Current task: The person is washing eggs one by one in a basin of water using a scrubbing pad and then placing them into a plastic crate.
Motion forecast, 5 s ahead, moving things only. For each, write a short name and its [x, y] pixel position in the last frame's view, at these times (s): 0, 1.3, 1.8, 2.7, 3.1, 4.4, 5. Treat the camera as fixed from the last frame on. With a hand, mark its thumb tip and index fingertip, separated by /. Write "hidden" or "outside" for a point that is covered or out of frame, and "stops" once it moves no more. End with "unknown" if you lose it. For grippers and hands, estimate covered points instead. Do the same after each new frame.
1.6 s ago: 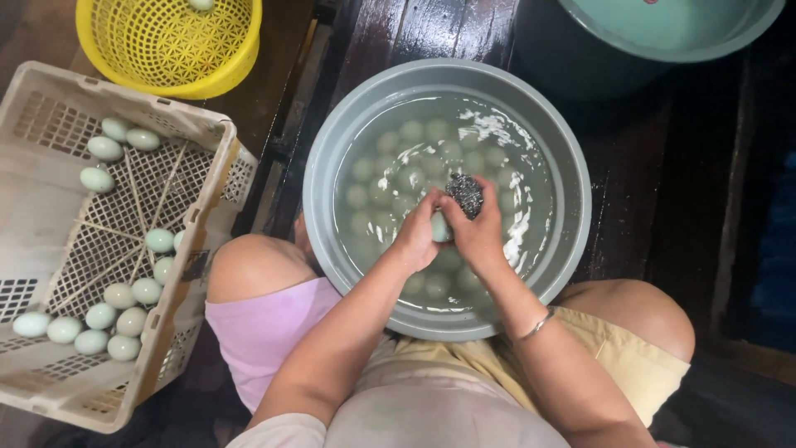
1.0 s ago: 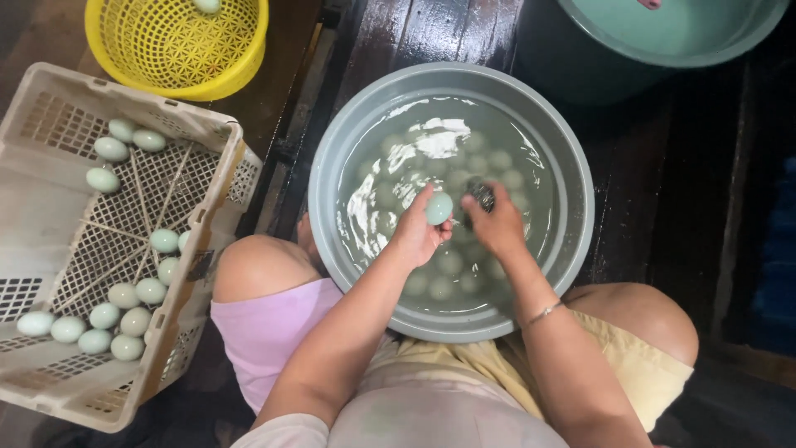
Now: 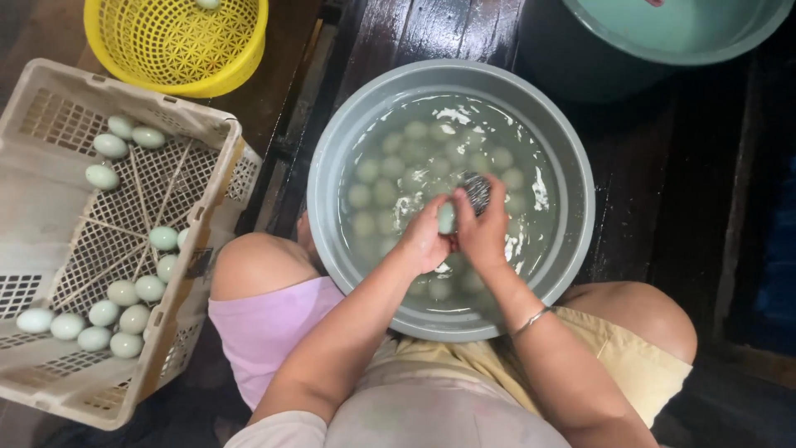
steel wool scrubber: [475, 193] [486, 188] [451, 207] [477, 191] [459, 201] [463, 212] [469, 196]
left hand: [444, 184]/[460, 204] [450, 192]/[450, 196] [431, 184]/[446, 191] [446, 191]/[448, 200] [440, 188]/[448, 200] [438, 185]/[443, 186] [446, 189]/[460, 198]
right hand: [454, 192]/[482, 173] [471, 195]/[494, 176] [429, 212]/[455, 183] [453, 195]/[474, 178] [444, 203]/[465, 186] [460, 227]/[471, 202] [448, 196]/[480, 172]

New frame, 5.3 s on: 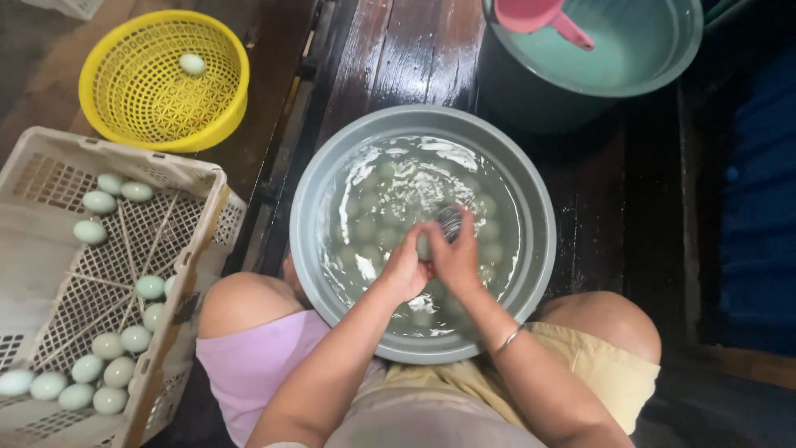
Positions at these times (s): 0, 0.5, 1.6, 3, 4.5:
steel wool scrubber: [449, 221] [450, 220] [434, 233] [454, 231] [434, 227]
right hand: [426, 225]/[451, 205] [431, 222]/[455, 205] [414, 238]/[438, 213] [447, 248]/[461, 222] [411, 237]/[431, 209]

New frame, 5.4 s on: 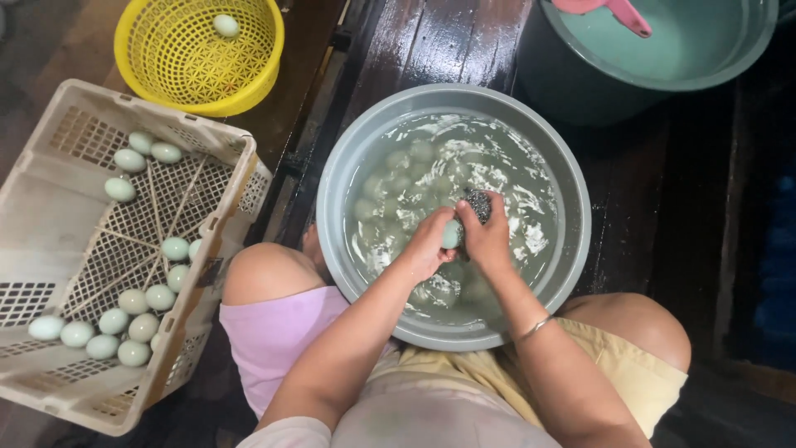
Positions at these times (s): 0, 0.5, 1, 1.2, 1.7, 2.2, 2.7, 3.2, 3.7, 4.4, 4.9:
steel wool scrubber: [478, 205] [462, 211] [483, 201] [473, 223] [464, 228] [474, 244] [476, 245] [457, 250] [449, 240] [489, 203] [465, 212]
pale blue-green egg: [450, 233] [452, 234] [455, 236] [439, 220] [415, 161] [98, 226] [123, 258] [151, 261] stops
left hand: [453, 207]/[458, 215] [446, 206]/[452, 215] [453, 213]/[463, 223] [460, 227]/[450, 215] [432, 174]/[417, 149] [113, 228]/[88, 221] [135, 256]/[115, 255] [309, 169]/[313, 152] [412, 261]/[407, 248] [436, 200]/[451, 209] [443, 190]/[454, 209]
right hand: [461, 204]/[477, 194] [440, 214]/[466, 192] [468, 207]/[493, 188] [464, 234]/[481, 216] [450, 243]/[468, 222] [464, 258]/[481, 234] [468, 257]/[484, 240] [447, 263]/[458, 241] [447, 252]/[451, 230] [477, 194]/[494, 192] [469, 188]/[485, 181]

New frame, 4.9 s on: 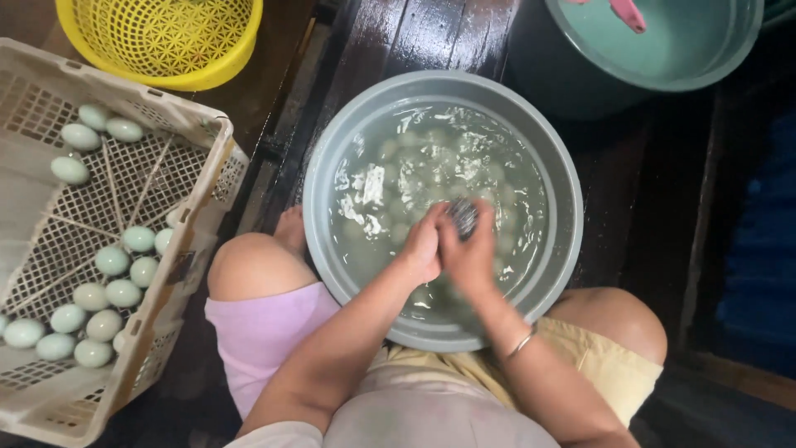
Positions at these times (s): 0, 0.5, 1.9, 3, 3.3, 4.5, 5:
steel wool scrubber: [463, 218] [479, 215] [466, 227] [453, 228] [477, 213] [455, 227] [477, 201]
pale gray-green egg: hidden hidden [441, 220] [444, 233] [445, 236] hidden [447, 240]
left hand: [442, 194]/[454, 215] [450, 208]/[465, 208] [433, 198]/[445, 201] [437, 206]/[456, 221] [442, 208]/[457, 223] [438, 202]/[453, 219] [443, 213]/[455, 227]
right hand: [468, 193]/[485, 186] [471, 200]/[489, 193] [449, 224]/[470, 206] [431, 234]/[465, 207] [456, 211]/[482, 195] [431, 230]/[469, 203] [456, 205]/[481, 191]

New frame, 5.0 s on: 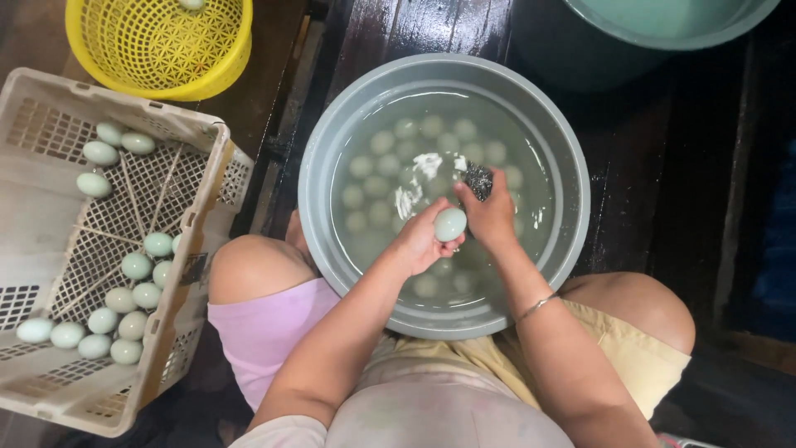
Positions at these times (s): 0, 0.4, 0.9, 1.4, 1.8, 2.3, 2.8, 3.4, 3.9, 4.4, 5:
steel wool scrubber: [478, 182] [477, 194] [448, 213] [477, 190] [475, 189] [471, 206] [480, 189] [472, 195] [475, 193] [481, 179] [455, 205]
pale gray-green egg: [449, 224] [436, 208] [442, 216] [448, 224] [446, 224] [441, 214] [448, 220] stops
left hand: [442, 197]/[456, 210] [425, 183]/[440, 198] [433, 190]/[449, 203] [444, 195]/[458, 211] [445, 195]/[456, 214] [440, 185]/[443, 204] [440, 193]/[455, 209] [441, 189]/[453, 204] [443, 191]/[456, 205] [444, 196]/[459, 204] [431, 191]/[444, 198]
right hand: [456, 188]/[481, 171] [458, 198]/[480, 178] [428, 217]/[457, 191] [456, 192]/[479, 177] [456, 191]/[481, 177] [459, 219]/[478, 202] [462, 189]/[483, 178] [453, 193]/[476, 178] [454, 195]/[482, 177] [459, 187]/[486, 168] [433, 209]/[458, 186]

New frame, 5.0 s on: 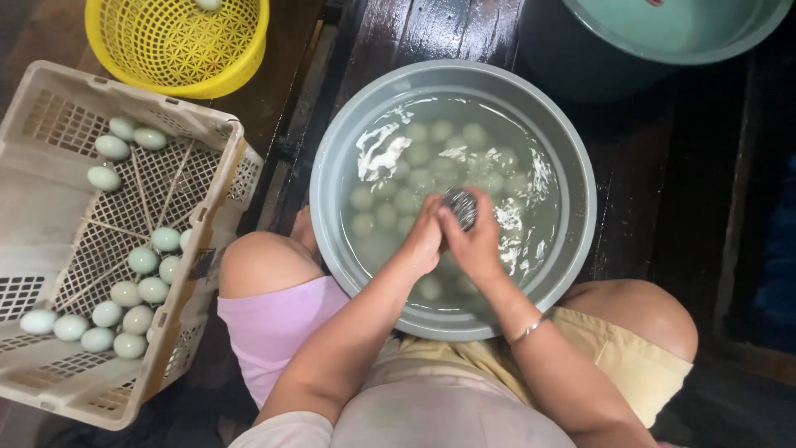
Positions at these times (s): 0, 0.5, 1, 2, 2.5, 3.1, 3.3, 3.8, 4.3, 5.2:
steel wool scrubber: [460, 208] [473, 192] [473, 194] [480, 199] [451, 207] [480, 193] [484, 190] [477, 207] [457, 208] [476, 192]
pale gray-green egg: [452, 224] [450, 223] [449, 226] [439, 208] [443, 215] [449, 225] [453, 226] [452, 215] [451, 218] [449, 222]
left hand: [437, 194]/[449, 200] [445, 198]/[447, 206] [439, 195]/[445, 205] [425, 186]/[446, 197] [436, 193]/[453, 201] [451, 194]/[458, 207] [451, 196]/[459, 209] [443, 193]/[465, 193] [433, 189]/[444, 197] [447, 196]/[448, 208]
right hand: [439, 211]/[464, 189] [453, 193]/[472, 181] [450, 196]/[467, 182] [459, 199]/[474, 188] [440, 204]/[469, 185] [462, 192]/[482, 179] [465, 191]/[484, 180] [470, 230]/[483, 200] [437, 213]/[461, 188] [455, 195]/[478, 180]

